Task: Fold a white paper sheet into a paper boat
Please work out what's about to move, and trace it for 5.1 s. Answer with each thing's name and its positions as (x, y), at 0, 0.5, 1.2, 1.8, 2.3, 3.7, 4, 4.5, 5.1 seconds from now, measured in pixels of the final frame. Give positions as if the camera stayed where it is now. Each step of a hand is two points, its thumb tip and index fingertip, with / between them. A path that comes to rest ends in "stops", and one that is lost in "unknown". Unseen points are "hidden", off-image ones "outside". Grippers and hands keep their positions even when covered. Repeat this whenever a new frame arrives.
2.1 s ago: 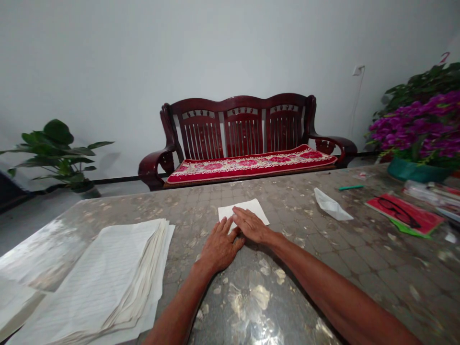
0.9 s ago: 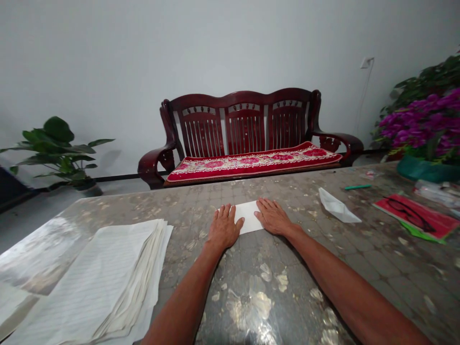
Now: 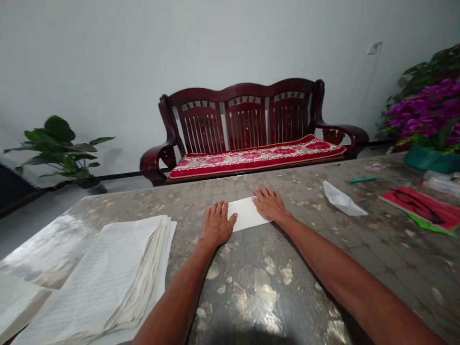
left hand: (235, 214)/(227, 204) (232, 215)/(224, 204) (228, 214)/(221, 204) (228, 224)/(230, 213) (226, 222)/(231, 216) (235, 228)/(239, 224) (233, 229)/(237, 222) (230, 228)/(234, 226) (230, 221)/(228, 224)
right hand: (254, 199)/(254, 192) (239, 202)/(240, 192) (260, 201)/(260, 195) (271, 195)/(267, 188) (258, 208)/(257, 202) (250, 236)/(247, 218) (247, 236)/(243, 230) (242, 237)/(242, 233) (244, 220)/(250, 227)

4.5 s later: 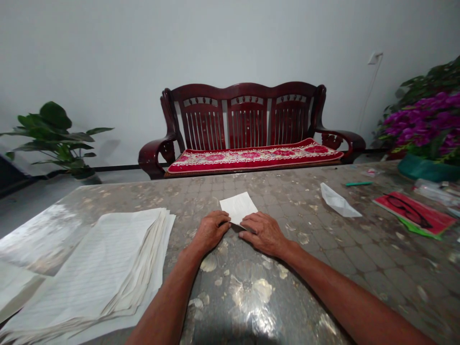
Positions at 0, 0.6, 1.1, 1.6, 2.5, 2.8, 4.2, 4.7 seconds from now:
left hand: (228, 223)/(232, 222) (228, 217)/(227, 219) (216, 223)/(226, 219) (226, 218)/(227, 220) (221, 225)/(227, 223) (222, 225)/(227, 223) (225, 218)/(226, 222) (225, 219)/(226, 221)
right hand: (240, 232)/(240, 229) (242, 216)/(248, 224) (240, 228)/(242, 231) (242, 217)/(248, 229) (233, 235)/(236, 235) (234, 235)/(235, 233) (248, 222)/(248, 226) (249, 221)/(249, 225)

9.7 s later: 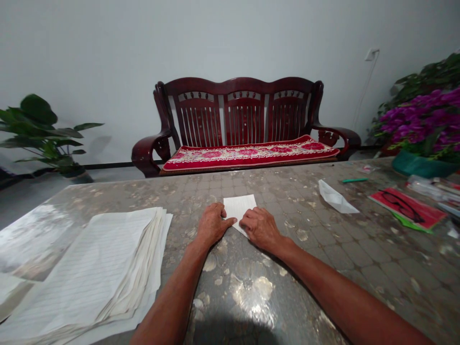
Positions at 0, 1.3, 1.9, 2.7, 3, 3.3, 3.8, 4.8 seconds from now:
left hand: (232, 219)/(224, 218) (232, 220)/(224, 218) (218, 215)/(218, 211) (231, 231)/(237, 220) (231, 231)/(238, 220) (232, 231)/(238, 220) stops
right hand: (245, 225)/(244, 228) (256, 220)/(250, 219) (247, 228)/(246, 227) (257, 239)/(248, 233) (263, 251)/(254, 245) (256, 274)/(250, 243) (242, 269)/(238, 240) (252, 267)/(246, 242)

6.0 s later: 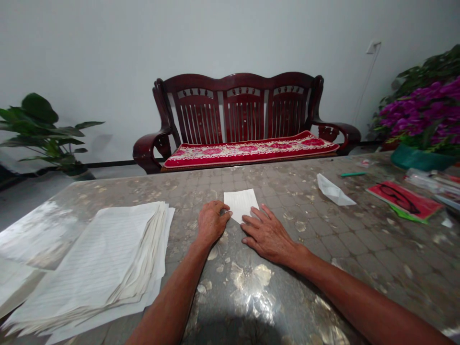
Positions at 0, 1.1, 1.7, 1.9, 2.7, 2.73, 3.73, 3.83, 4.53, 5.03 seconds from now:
left hand: (229, 212)/(228, 209) (226, 204)/(225, 201) (224, 204)/(225, 202) (224, 203)/(226, 200) (224, 211)/(231, 209) (225, 211)/(231, 210) (230, 210)/(231, 209) (231, 208)/(232, 206) (234, 214)/(237, 208) (226, 212)/(234, 202)
right hand: (242, 240)/(241, 230) (248, 224)/(244, 219) (259, 225)/(257, 222) (260, 224)/(259, 222) (262, 204)/(260, 197) (260, 202)/(259, 195) unknown

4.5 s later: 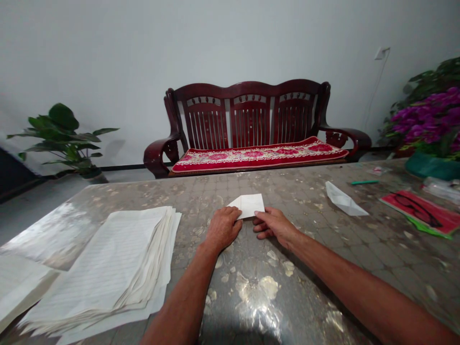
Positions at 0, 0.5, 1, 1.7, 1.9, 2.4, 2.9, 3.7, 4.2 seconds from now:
left hand: (240, 221)/(243, 215) (232, 219)/(239, 208) (253, 226)/(254, 213) (240, 227)/(250, 214) (243, 225)/(248, 217) (243, 217)/(245, 219) (245, 213)/(240, 219) (240, 214)/(237, 217) (243, 218)/(242, 213)
right hand: (254, 214)/(253, 213) (259, 207)/(264, 196) unknown

